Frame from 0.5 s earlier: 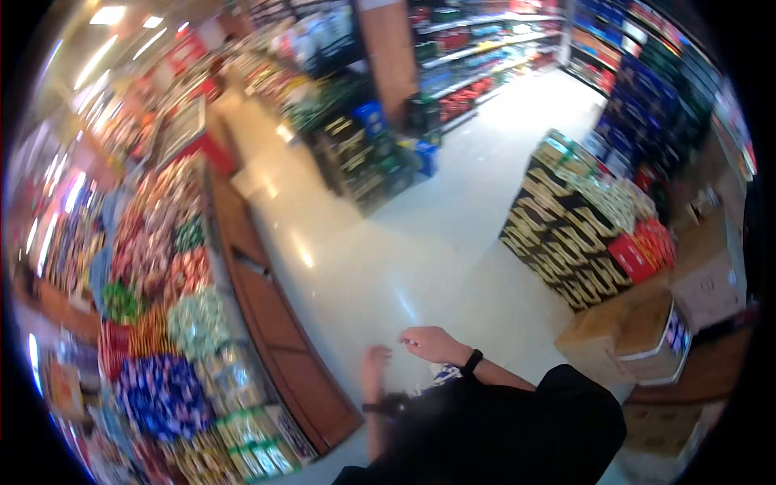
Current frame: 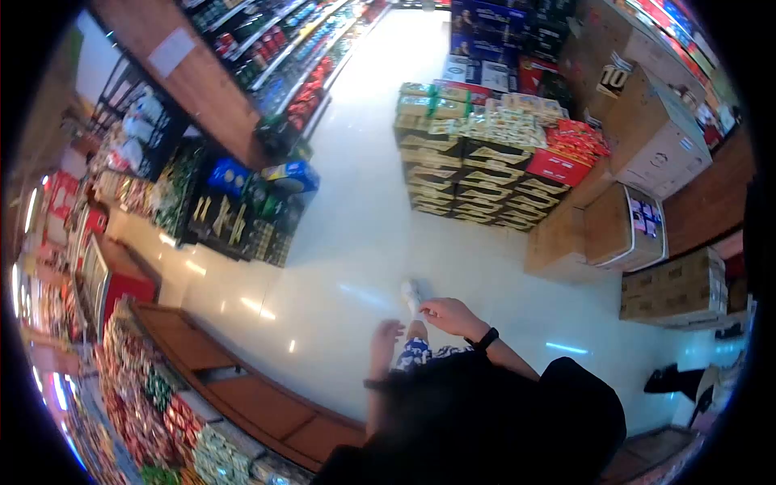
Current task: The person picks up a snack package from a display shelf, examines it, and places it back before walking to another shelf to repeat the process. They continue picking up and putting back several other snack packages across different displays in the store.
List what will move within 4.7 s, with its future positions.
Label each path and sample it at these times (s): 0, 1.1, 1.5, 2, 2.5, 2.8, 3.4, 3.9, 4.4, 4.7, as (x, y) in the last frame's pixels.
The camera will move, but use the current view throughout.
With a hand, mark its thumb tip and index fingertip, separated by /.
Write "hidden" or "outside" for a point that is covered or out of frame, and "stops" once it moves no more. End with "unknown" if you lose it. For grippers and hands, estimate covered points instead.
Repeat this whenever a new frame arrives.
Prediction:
yellow snack package with green ends: (450, 109) (450, 109) (450, 109) (450, 102) (438, 111) (403, 130) (332, 252) (353, 383) (351, 479) outside
left hand: (396, 327)/(398, 322) (430, 129)/(431, 130) (442, 105)/(441, 102) (445, 101)/(444, 98) (420, 102)/(422, 103) (387, 129)/(384, 130) (322, 267)/(316, 269) (367, 404)/(365, 410) outside outside
right hand: (427, 316)/(424, 310) (453, 120)/(453, 116) (462, 101)/(466, 100) (458, 95)/(462, 97) (448, 99)/(448, 99) (413, 110)/(410, 100) (331, 235)/(319, 232) (338, 374)/(329, 377) (335, 474)/(334, 473) outside

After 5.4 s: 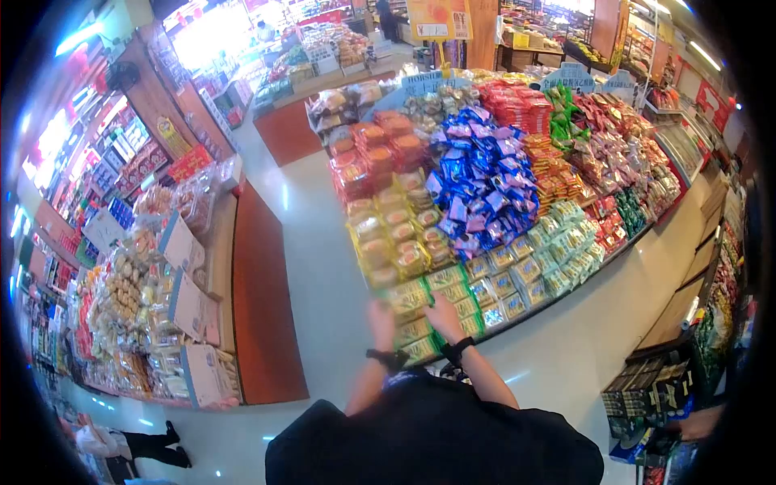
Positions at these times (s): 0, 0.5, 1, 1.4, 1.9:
left hand: (390, 307)/(384, 300) (389, 303)/(380, 291) (381, 299)/(375, 292) (451, 325)/(453, 324) (551, 416)/(553, 416)
right hand: (425, 307)/(432, 291) (416, 302)/(424, 287) (423, 303)/(427, 285) (490, 335)/(493, 325) (554, 459)/(558, 454)

